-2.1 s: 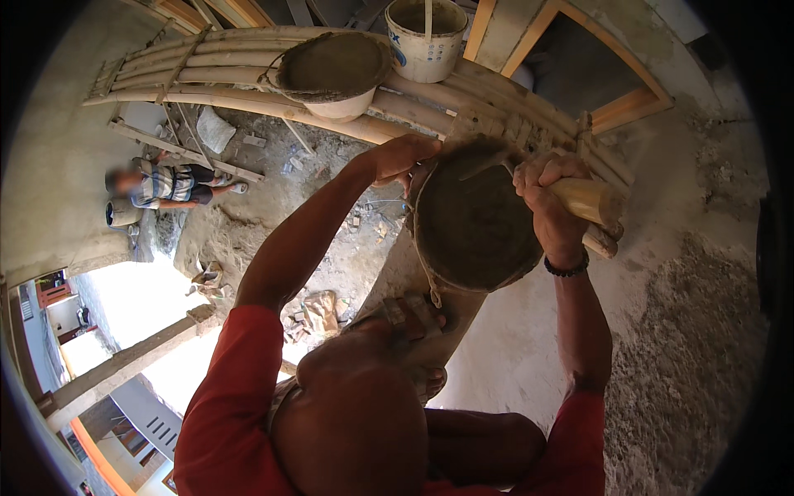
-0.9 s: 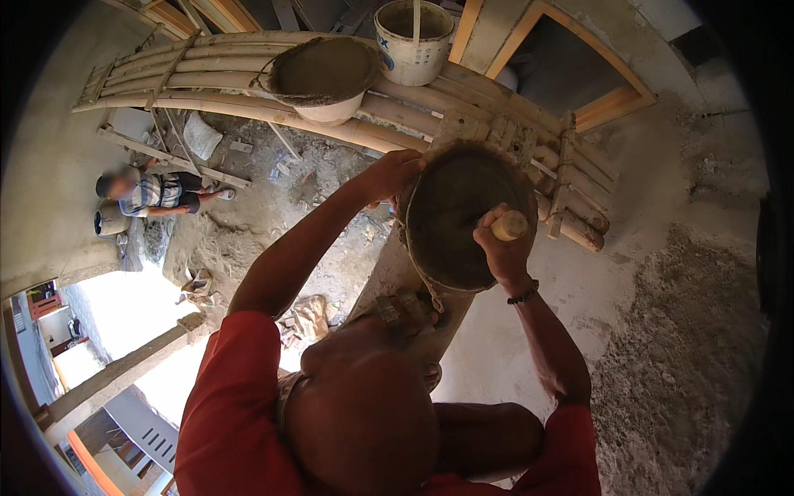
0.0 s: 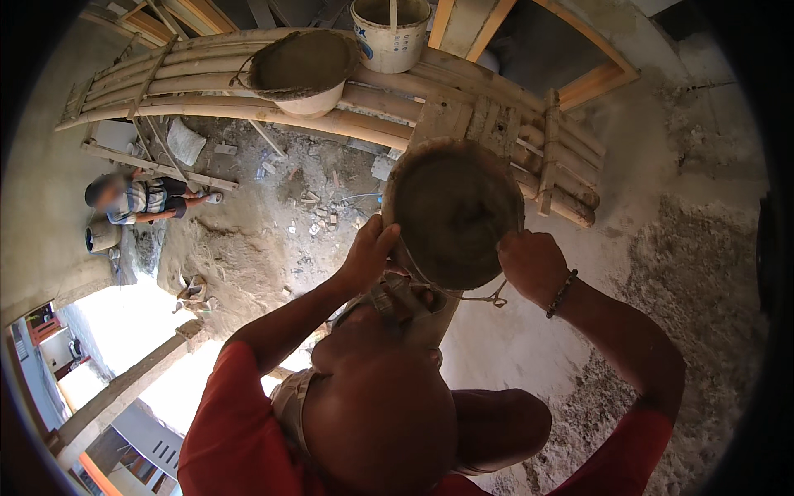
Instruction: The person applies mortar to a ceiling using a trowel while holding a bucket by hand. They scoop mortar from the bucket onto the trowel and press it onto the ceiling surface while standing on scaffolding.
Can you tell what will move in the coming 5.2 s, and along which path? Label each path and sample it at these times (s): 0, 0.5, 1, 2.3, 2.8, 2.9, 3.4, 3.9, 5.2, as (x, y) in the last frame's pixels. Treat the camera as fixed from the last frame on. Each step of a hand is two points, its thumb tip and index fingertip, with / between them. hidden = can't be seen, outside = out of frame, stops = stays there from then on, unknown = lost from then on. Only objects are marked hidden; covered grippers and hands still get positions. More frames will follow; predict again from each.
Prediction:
dark mortar bucket with wire handle: (454, 216) (453, 219) (454, 220) (433, 334) (350, 464) (391, 455) (394, 393) (409, 366) (440, 328)
metal trowel with wooden handle: (502, 236) (505, 167) (488, 223) (451, 469) outside outside outside (458, 404) (420, 435)
left hand: (394, 226)/(399, 228) (395, 232)/(391, 241) (396, 233)/(393, 241) (336, 368)/(328, 363) (268, 477)/(264, 460) (287, 468)/(289, 455) (315, 422)/(300, 404) (326, 392)/(324, 379) (362, 376)/(347, 360)
right hand: (512, 258)/(515, 259) (525, 199)/(525, 198) (512, 238)/(504, 239) outside/(457, 495) outside outside outside (502, 439)/(477, 423) (415, 471)/(405, 446)

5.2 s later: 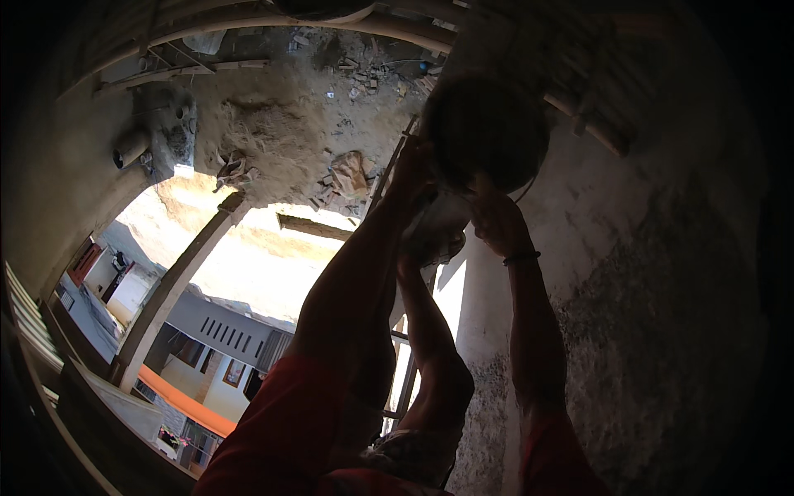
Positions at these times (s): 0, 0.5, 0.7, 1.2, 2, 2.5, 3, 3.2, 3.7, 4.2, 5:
metal trowel with wooden handle: (476, 177) (487, 143) (496, 160) (474, 175) (520, 114) (514, 144) (476, 161) (467, 147) (495, 163) (494, 167) (481, 160)
left hand: (440, 157)/(429, 150) (437, 154)/(433, 148) (440, 157)/(435, 148) (435, 156)/(431, 146) (438, 138)/(435, 136) (437, 136)/(432, 140) (441, 150)/(435, 146) (446, 158)/(435, 141) (441, 165)/(431, 150) (436, 156)/(432, 148) (438, 151)/(427, 146)
right hand: (474, 197)/(468, 188) (499, 158)/(495, 147) (500, 177)/(495, 165) (489, 192)/(483, 184) (524, 121)/(511, 103) (538, 165)/(539, 163) (481, 167)/(468, 164) (472, 155)/(458, 147) (499, 183)/(499, 174) (497, 188)/(488, 174) (491, 182)/(487, 166)

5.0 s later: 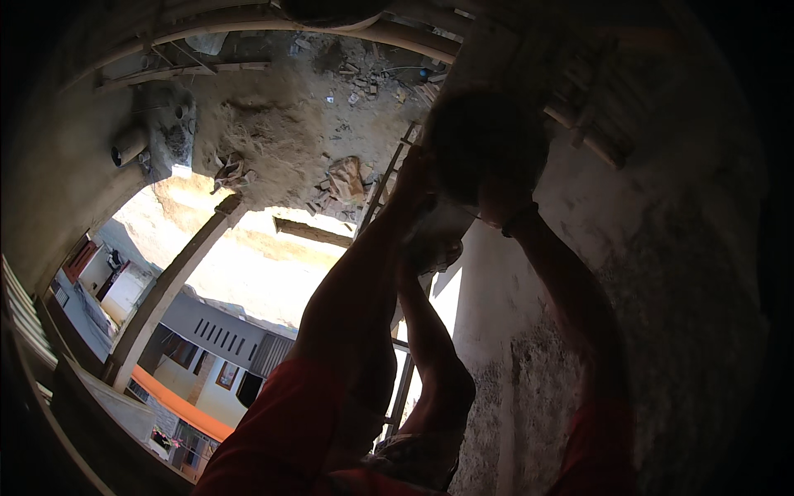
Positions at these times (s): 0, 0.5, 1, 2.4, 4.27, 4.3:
metal trowel with wooden handle: (486, 177) (526, 138) (515, 173) (489, 183) (512, 175) (512, 178)
right hand: (495, 200)/(492, 183) (537, 160)/(532, 150) (526, 194)/(530, 193) (489, 202)/(487, 189) (521, 197)/(524, 196) (519, 197)/(521, 196)

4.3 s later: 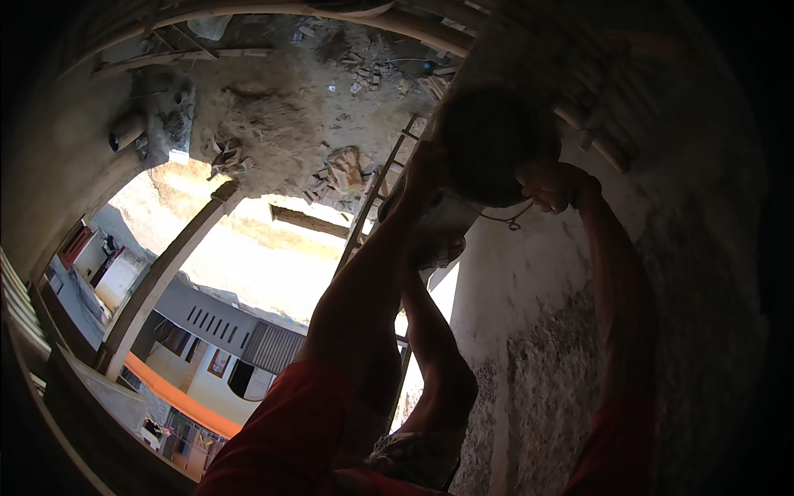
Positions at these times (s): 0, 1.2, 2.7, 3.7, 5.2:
metal trowel with wooden handle: (519, 175) (498, 169) (497, 183) (506, 182) (648, 187)
left hand: (445, 156)/(443, 155) (447, 163)/(440, 156) (448, 162)/(443, 153) (444, 152)/(440, 148) (457, 147)/(455, 135)
right hand: (525, 194)/(527, 193) (498, 185)/(495, 175) (497, 197)/(502, 196) (511, 202)/(507, 177) (637, 258)/(643, 210)

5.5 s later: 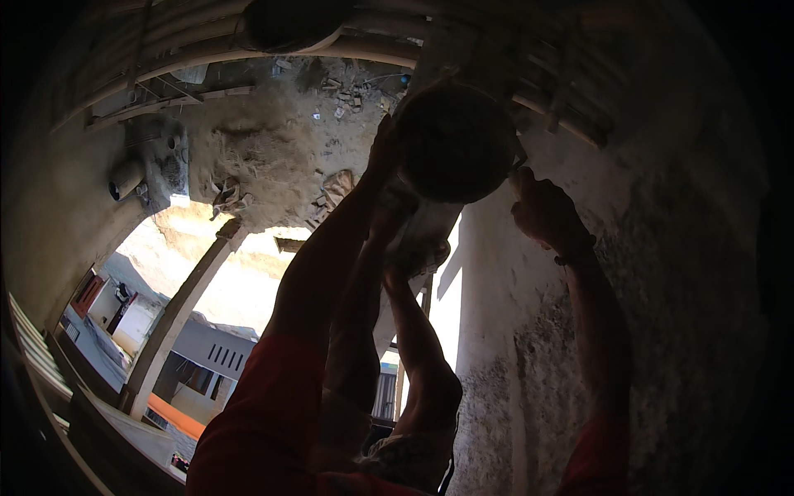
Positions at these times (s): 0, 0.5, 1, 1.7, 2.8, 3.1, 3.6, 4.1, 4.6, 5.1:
dark mortar bucket with wire handle: (455, 144) (458, 139) (452, 143) (491, 178) (617, 474) (608, 475) (588, 437) (551, 485) outside (518, 474)
metal trowel with wooden handle: (519, 159) (479, 178) (478, 188) (558, 279) hidden hidden hidden hidden hidden hidden
left hand: (413, 135)/(395, 111) (416, 159)/(412, 154) (412, 157)/(409, 153) (441, 197)/(440, 197) outside outside (558, 480)/(589, 461) outside outside outside
right hand: (523, 208)/(521, 187) (493, 202)/(487, 192) (495, 205)/(489, 195) (529, 336)/(543, 304) outside outside unknown

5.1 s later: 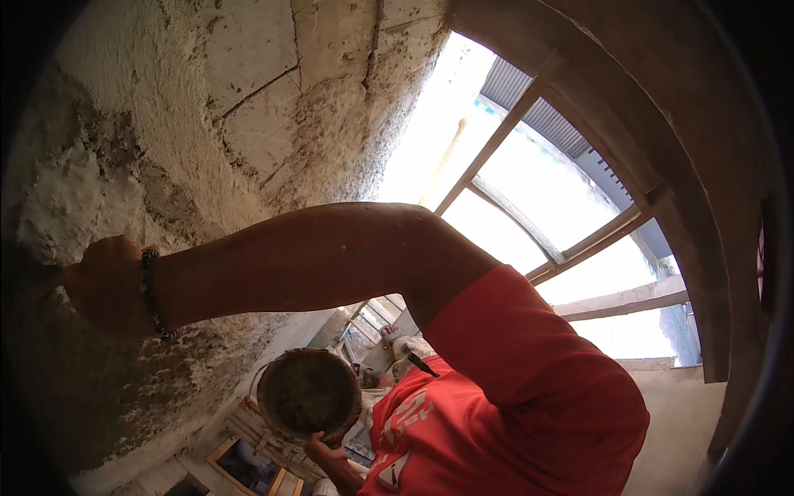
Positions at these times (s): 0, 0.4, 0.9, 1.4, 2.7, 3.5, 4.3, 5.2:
dark mortar bucket with wire handle: (309, 396) (312, 391) (319, 371) (317, 374) (332, 383) (307, 381) (302, 422) (285, 410)
metal trowel with wooden handle: (52, 274) (109, 325) (314, 310) (353, 340) (153, 150) (339, 339) (221, 358) (312, 366)
left hand: (334, 440)/(319, 434) (334, 429)/(320, 424) (338, 409)/(321, 403) (339, 410)/(319, 403) (359, 423)/(342, 422) (329, 418)/(310, 413) (330, 448)/(312, 445) (315, 441)/(292, 435)
right hand: (97, 307)/(95, 286) (189, 318)/(159, 310) (336, 297)/(331, 295) (371, 334)/(361, 334) (193, 157)/(169, 148) (358, 334)/(343, 334) (222, 328)/(209, 322) (325, 359)/(318, 356)

